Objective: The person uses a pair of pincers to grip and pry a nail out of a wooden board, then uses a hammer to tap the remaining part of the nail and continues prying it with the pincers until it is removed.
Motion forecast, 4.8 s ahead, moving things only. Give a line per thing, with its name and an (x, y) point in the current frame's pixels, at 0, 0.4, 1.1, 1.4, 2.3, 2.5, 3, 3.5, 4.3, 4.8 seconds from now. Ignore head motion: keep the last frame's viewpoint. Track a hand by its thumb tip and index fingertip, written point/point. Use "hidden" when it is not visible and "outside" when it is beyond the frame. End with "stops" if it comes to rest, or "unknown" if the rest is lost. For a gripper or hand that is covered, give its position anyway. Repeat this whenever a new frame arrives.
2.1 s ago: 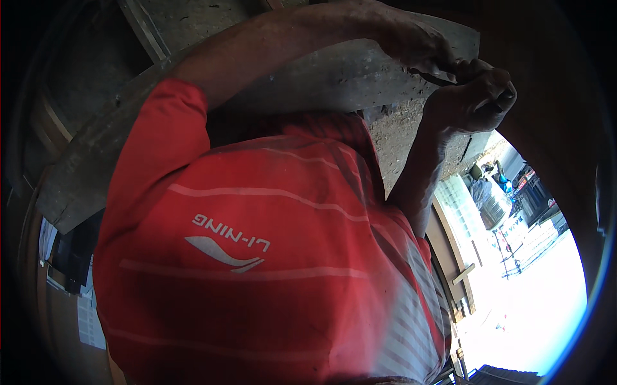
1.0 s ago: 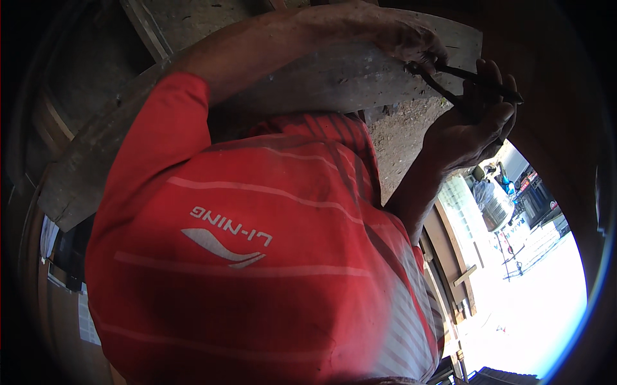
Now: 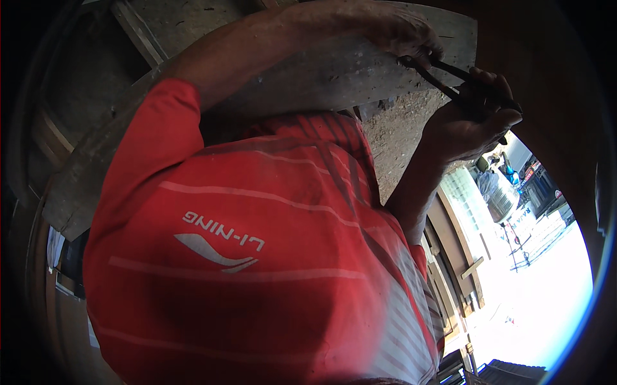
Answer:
black metal pincers: (461, 85) (459, 87) (458, 77) (459, 79) (449, 108) (461, 107) (464, 93) (476, 104) (457, 129) (463, 117)
left hand: (426, 67)/(423, 63) (424, 64)/(422, 60) (418, 23)/(425, 20) (417, 25)/(425, 23) (421, 90)/(416, 88) (424, 88)/(420, 88) (421, 89)/(421, 94) (321, 131)/(301, 131) (383, 101)/(402, 82) (387, 70)/(405, 52)
right hand: (520, 124)/(498, 74) (520, 136)/(491, 81) (535, 117)/(499, 89) (537, 112)/(506, 93) (498, 147)/(490, 116) (502, 152)/(499, 114) (504, 132)/(491, 92) (508, 145)/(501, 104) (476, 159)/(466, 133) (480, 157)/(474, 127)

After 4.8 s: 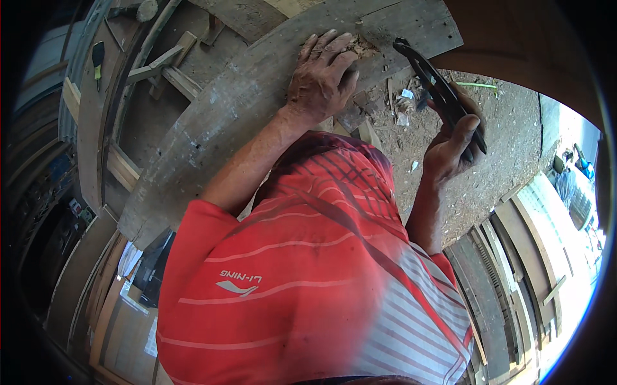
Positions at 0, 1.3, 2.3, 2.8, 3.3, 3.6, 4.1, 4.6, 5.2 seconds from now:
black metal pincers: (437, 87) (434, 92) (423, 99) (431, 101) (429, 104) (429, 106) (424, 106) (425, 110) (400, 123)
long weathered wooden board: (243, 98) (243, 98) (243, 98) (243, 98) (243, 98) (243, 98) (243, 98) (263, 82) (254, 110)
left hand: (355, 76)/(359, 51) (352, 79)/(361, 49) (362, 109)/(373, 74) (354, 97)/(362, 57) (359, 89)/(367, 49) (356, 93)/(361, 49) (358, 93)/(359, 43) (263, 45)/(235, 38) (232, 88)/(222, 96)
right hand: (477, 127)/(464, 93) (447, 122)/(442, 91) (435, 133)/(435, 105) (451, 133)/(447, 110) (447, 135)/(443, 109) (447, 148)/(444, 114) (437, 140)/(435, 113) (437, 144)/(436, 115) (415, 161)/(416, 131)

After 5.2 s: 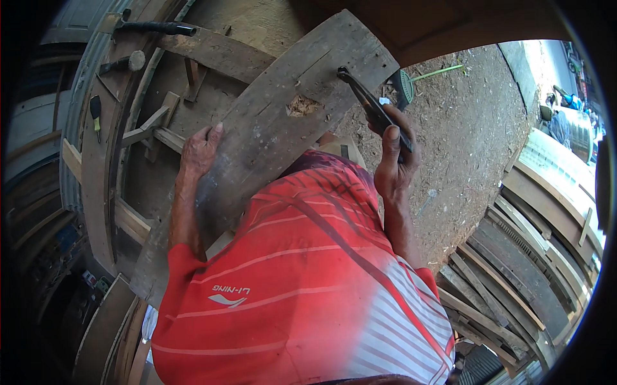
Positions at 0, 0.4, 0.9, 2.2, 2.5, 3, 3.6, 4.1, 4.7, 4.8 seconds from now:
black metal pincers: (371, 105) (386, 114) (389, 119) (399, 101) (396, 103) (394, 103) (393, 104) (400, 116) (398, 114) (392, 113)
long weathered wooden board: (246, 146) (240, 151) (238, 136) stops
left hand: (221, 124)/(213, 136) (214, 133)/(203, 133) (331, 126)/(325, 81) (362, 102)/(363, 69) (360, 102)/(365, 69) (361, 101)/(353, 57) (293, 94)/(277, 65) (342, 109)/(347, 79) (362, 104)/(372, 73) (361, 104)/(370, 72)
right hand: (394, 130)/(388, 109) (416, 141)/(405, 121) (451, 137)/(409, 125) (405, 135)/(406, 124) (399, 137)/(401, 127) (395, 135)/(397, 126) (398, 136)/(394, 133) (399, 144)/(394, 143) (395, 148)/(398, 139) (394, 146)/(397, 137)

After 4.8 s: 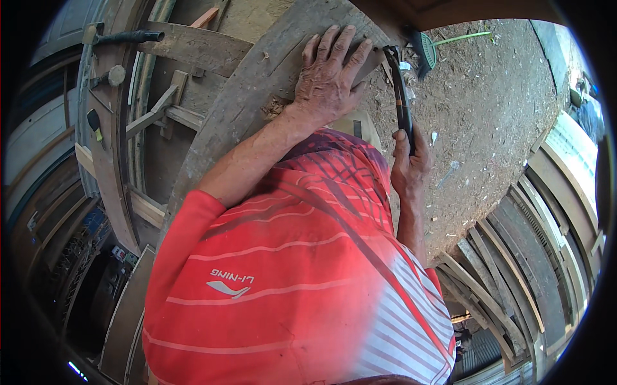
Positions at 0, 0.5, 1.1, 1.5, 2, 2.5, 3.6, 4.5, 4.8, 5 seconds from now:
black metal pincers: (401, 94) (402, 95) (400, 94) (367, 98) (355, 110) (359, 96) (373, 86) (329, 69) (315, 84) (298, 92)
long weathered wooden board: (236, 114) (236, 114) (236, 114) (236, 114) (251, 145) (247, 142) (229, 114) stops
left hand: (364, 84)/(372, 48) (324, 99)/(324, 69) (295, 109)/(291, 79) (193, 134)/(179, 124) (190, 173)/(182, 169) (191, 165)/(189, 168) (293, 143)/(265, 104) (257, 136)/(235, 97) (266, 155)/(235, 131) (264, 180)/(233, 162)
right hand: (401, 134)/(406, 122) (401, 131)/(401, 123) (390, 132)/(401, 124) (373, 141)/(377, 127) (359, 148)/(362, 140) (366, 128)/(366, 130) (372, 120)/(369, 126) (343, 102)/(347, 91) (327, 122)/(333, 120) (312, 125)/(320, 125)

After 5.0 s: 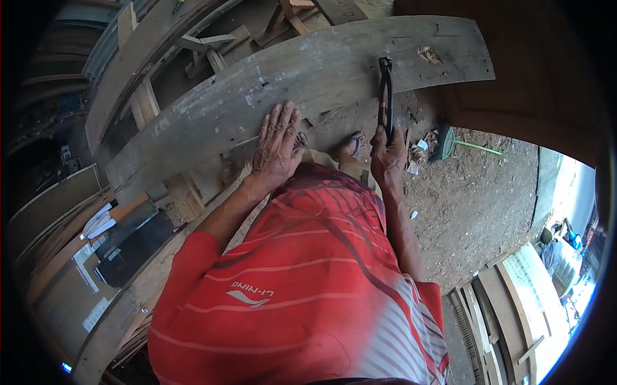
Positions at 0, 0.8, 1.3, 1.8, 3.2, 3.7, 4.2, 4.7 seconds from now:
black metal pincers: (386, 98) (371, 122) (354, 116) (356, 116) (355, 96) (382, 96) (349, 110) (305, 75)
long weathered wooden board: (270, 89) (270, 89) (270, 89) (270, 89) (270, 89) (270, 89) (270, 89) (215, 54)
left hand: (299, 150)/(297, 111) (284, 139)/(268, 99) (284, 140)/(268, 100) (280, 134)/(267, 99) (278, 125)/(245, 91) (219, 151)/(198, 118) (195, 158)/(195, 112) (165, 84)/(165, 61)
right hand: (381, 127)/(381, 133) (353, 146)/(354, 156) (337, 145)/(338, 152) (358, 143)/(346, 151) (358, 125)/(361, 128) (377, 126)/(377, 129) (367, 146)/(371, 137) (327, 117)/(332, 109)

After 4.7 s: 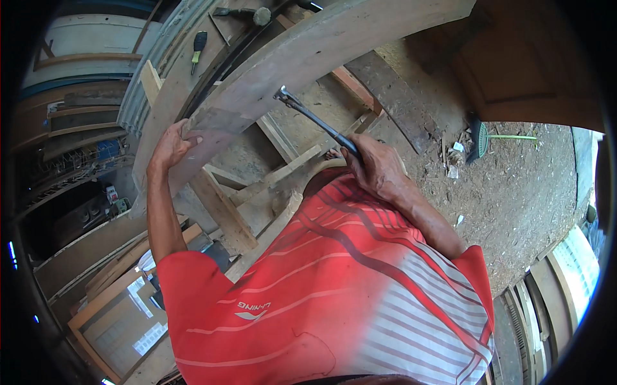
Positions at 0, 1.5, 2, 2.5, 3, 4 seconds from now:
black metal pincers: (318, 121) (403, 119) (416, 120) (460, 90) (432, 129) (443, 66)
long weathered wooden board: (241, 96) (276, 57) (272, 78) (295, 72) (305, 57) (285, 80)
left hand: (199, 143)/(194, 122) (197, 124)/(184, 98) (204, 146)/(192, 132) (203, 152)/(193, 136) (225, 126)/(217, 105) (256, 110)/(234, 98)
right hand: (345, 156)/(349, 148) (396, 146)/(398, 150) (411, 147)/(405, 149) (456, 112)/(451, 91) (428, 152)/(425, 131) (463, 86)/(442, 70)

